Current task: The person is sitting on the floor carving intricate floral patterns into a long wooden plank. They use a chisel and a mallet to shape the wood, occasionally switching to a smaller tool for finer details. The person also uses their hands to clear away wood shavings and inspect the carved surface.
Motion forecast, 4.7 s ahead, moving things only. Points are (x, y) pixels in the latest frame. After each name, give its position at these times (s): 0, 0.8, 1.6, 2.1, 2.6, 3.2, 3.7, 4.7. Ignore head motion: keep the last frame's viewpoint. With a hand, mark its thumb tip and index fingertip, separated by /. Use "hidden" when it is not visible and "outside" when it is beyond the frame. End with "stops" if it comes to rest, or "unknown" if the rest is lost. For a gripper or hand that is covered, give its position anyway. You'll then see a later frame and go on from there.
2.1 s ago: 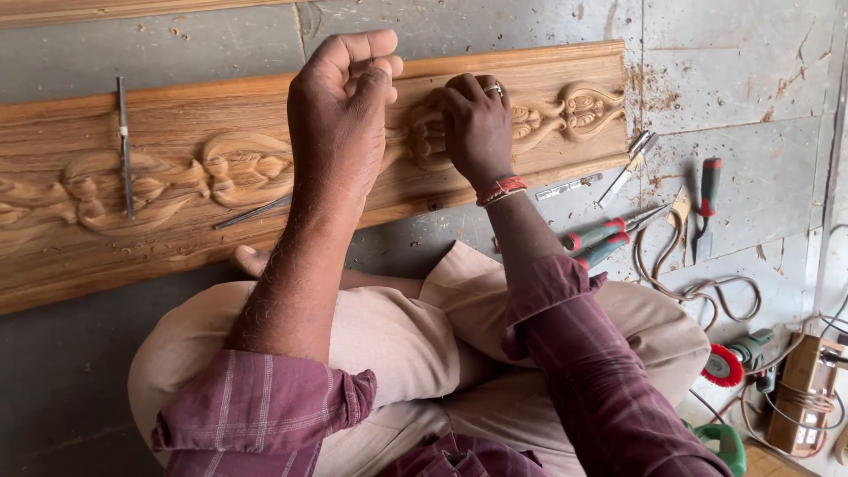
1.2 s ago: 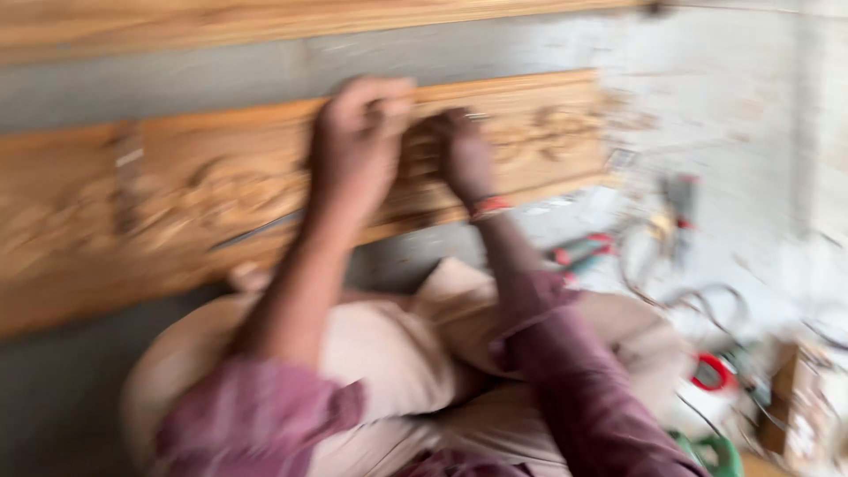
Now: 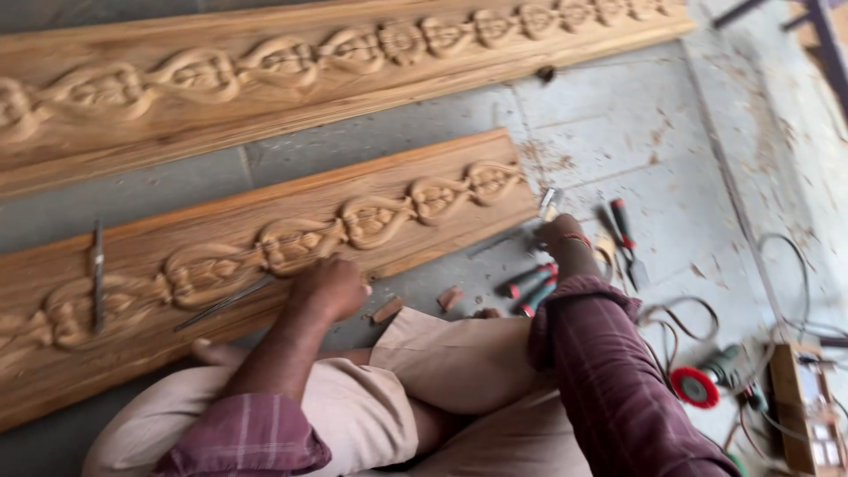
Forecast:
flat chisel with tape-wrapped middle: (549, 209) (506, 164) (361, 208) (355, 206) (344, 204) (348, 191) (349, 201) (359, 169)
left hand: (366, 288)/(348, 287) (275, 162)/(256, 150) (205, 154)/(198, 125) (209, 158)/(210, 132) (214, 160)/(219, 137) (220, 161)/(228, 157) (221, 161)/(230, 156) (238, 150)/(251, 165)
right hand: (537, 242)/(541, 239) (469, 163)/(470, 165) (332, 212)/(333, 210) (320, 214)/(321, 210) (307, 214)/(309, 208) (314, 206)/(316, 198) (317, 213)/(319, 207) (329, 186)/(328, 181)

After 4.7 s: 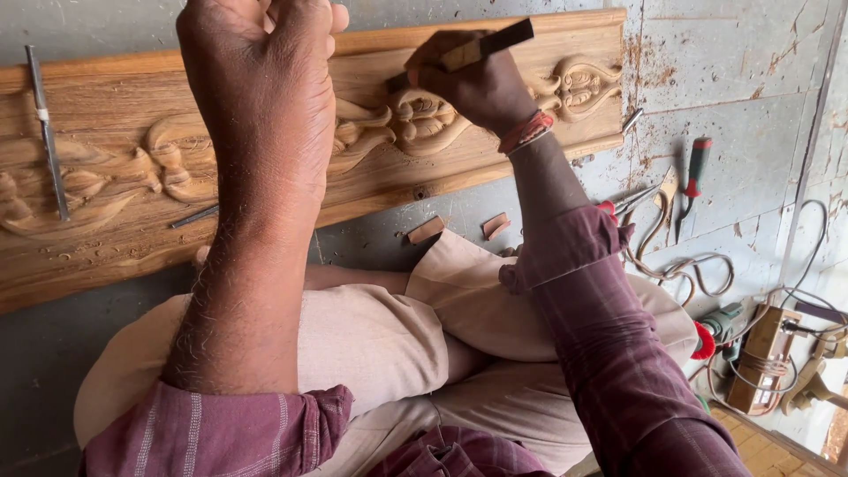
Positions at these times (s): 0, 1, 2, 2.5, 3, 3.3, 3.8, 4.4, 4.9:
flat chisel with tape-wrapped middle: (461, 56) (501, 83) (472, 146) (399, 159) (390, 141) (418, 196) (408, 213) (457, 181) (474, 176)
left hand: outside/(340, 13) outside/(328, 10) outside/(321, 48) unknown
right hand: (411, 72)/(411, 63) (458, 76)/(460, 73) (428, 155)/(430, 144) (359, 168)/(366, 160) (344, 150)/(352, 144) (371, 197)/(376, 197) (376, 219)/(380, 209) (436, 175)/(433, 166) (443, 171)/(438, 168)

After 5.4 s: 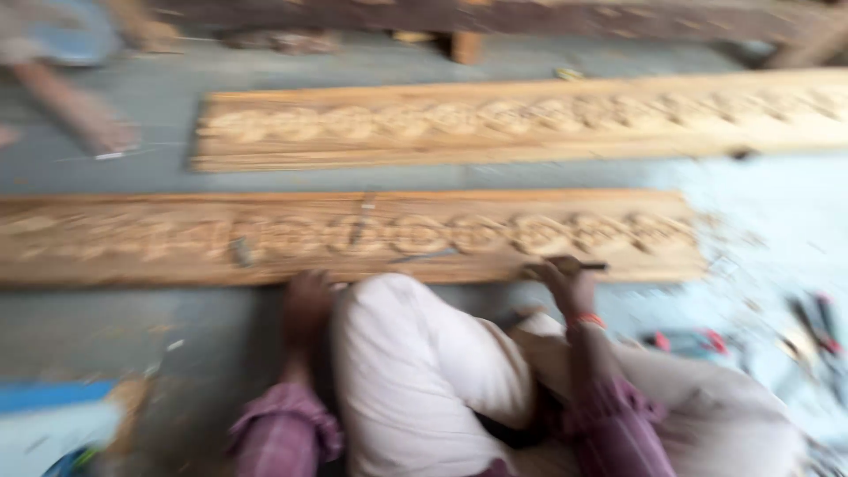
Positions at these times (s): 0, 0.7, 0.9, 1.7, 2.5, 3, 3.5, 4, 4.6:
flat chisel with tape-wrapped middle: (567, 268) (565, 266) (527, 270) (593, 263) (598, 246) (634, 251) (704, 236) hidden hidden
left hand: (337, 292)/(333, 282) (379, 238)/(354, 215) (377, 236)/(355, 220) (375, 238)/(366, 217) (369, 231)/(367, 216) (371, 230)/(368, 218) (368, 229)/(365, 221) (364, 226)/(354, 215) (441, 221)/(431, 213)
right hand: (546, 264)/(547, 267) (536, 264)/(540, 262) (507, 266)/(509, 263) (567, 265)/(568, 261) (578, 244)/(579, 242) (607, 249)/(608, 247) (710, 230)/(697, 228) (827, 393)/(830, 404) (740, 235)/(743, 245)

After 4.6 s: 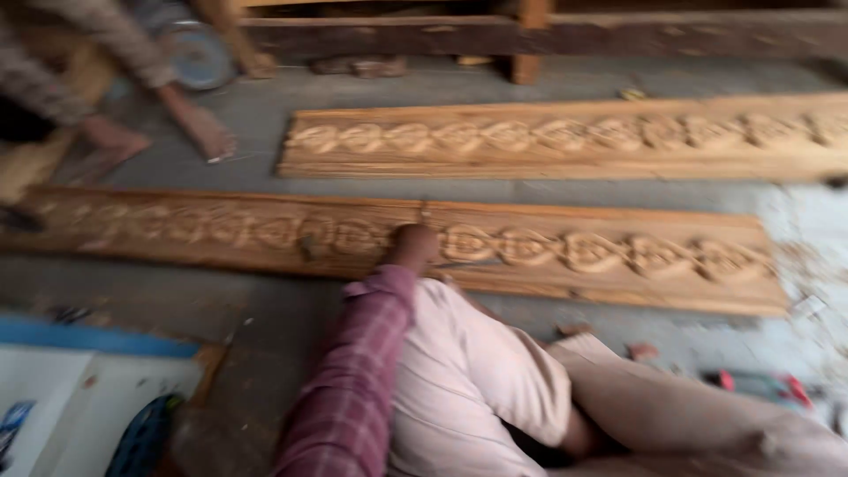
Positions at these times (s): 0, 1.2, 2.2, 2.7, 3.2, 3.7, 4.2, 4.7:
slim steel gouge with taped band: (424, 215) (409, 235) (418, 260) stops
folded brown sandpaper piece: (574, 329) (574, 329) (543, 368) (590, 300) (578, 295) (578, 284) (569, 292) (574, 285)
left hand: (463, 257)/(455, 248) (413, 244)/(396, 242) (521, 244)/(505, 236) (551, 214)/(545, 204) (558, 207)/(551, 192) (545, 212)/(547, 202) (540, 244)/(542, 238) (537, 240)/(541, 234)
right hand: (781, 294)/(787, 305) (693, 280)/(697, 278) (550, 366)/(552, 364) (587, 292)/(587, 291) (576, 286)/(571, 283) (575, 277)/(568, 277) stops

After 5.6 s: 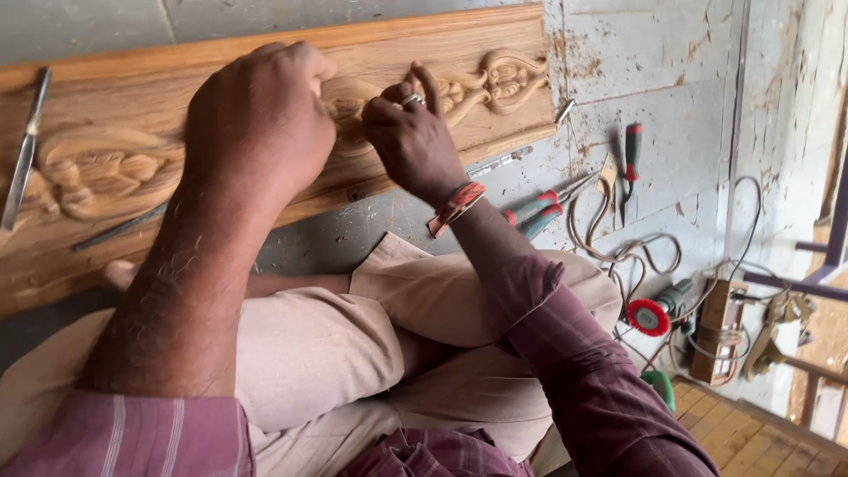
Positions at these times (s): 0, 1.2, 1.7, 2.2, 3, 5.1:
folded brown sandpaper piece: (360, 130) (313, 194) hidden hidden hidden hidden
left hand: (310, 95)/(321, 74) (248, 32)/(248, 30) (150, 6)/outside unknown
right hand: (377, 121)/(373, 134) (321, 196)/(316, 188) (169, 206)/(167, 195) (162, 189)/(163, 174) (276, 186)/(285, 170) (272, 142)/(286, 134)

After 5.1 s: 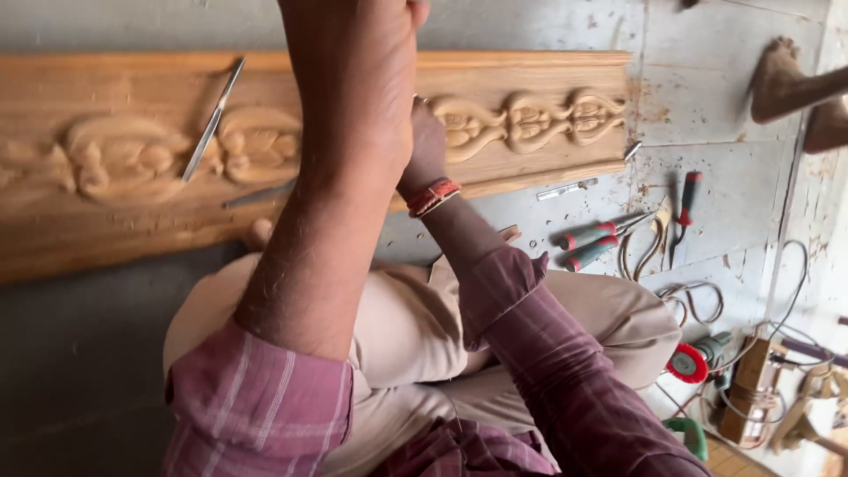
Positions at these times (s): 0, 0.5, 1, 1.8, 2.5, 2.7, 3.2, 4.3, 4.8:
folded brown sandpaper piece: hidden hidden hidden hidden (597, 248) (605, 256) (598, 272) hidden hidden
right hand: (385, 115)/(398, 110) (393, 117)/(398, 104) (373, 119)/(376, 100) (429, 127)/(434, 130) (628, 270)/(622, 245) (628, 283)/(642, 252) (603, 284)/(605, 283) (566, 263)/(564, 240) (560, 262)/(556, 240)

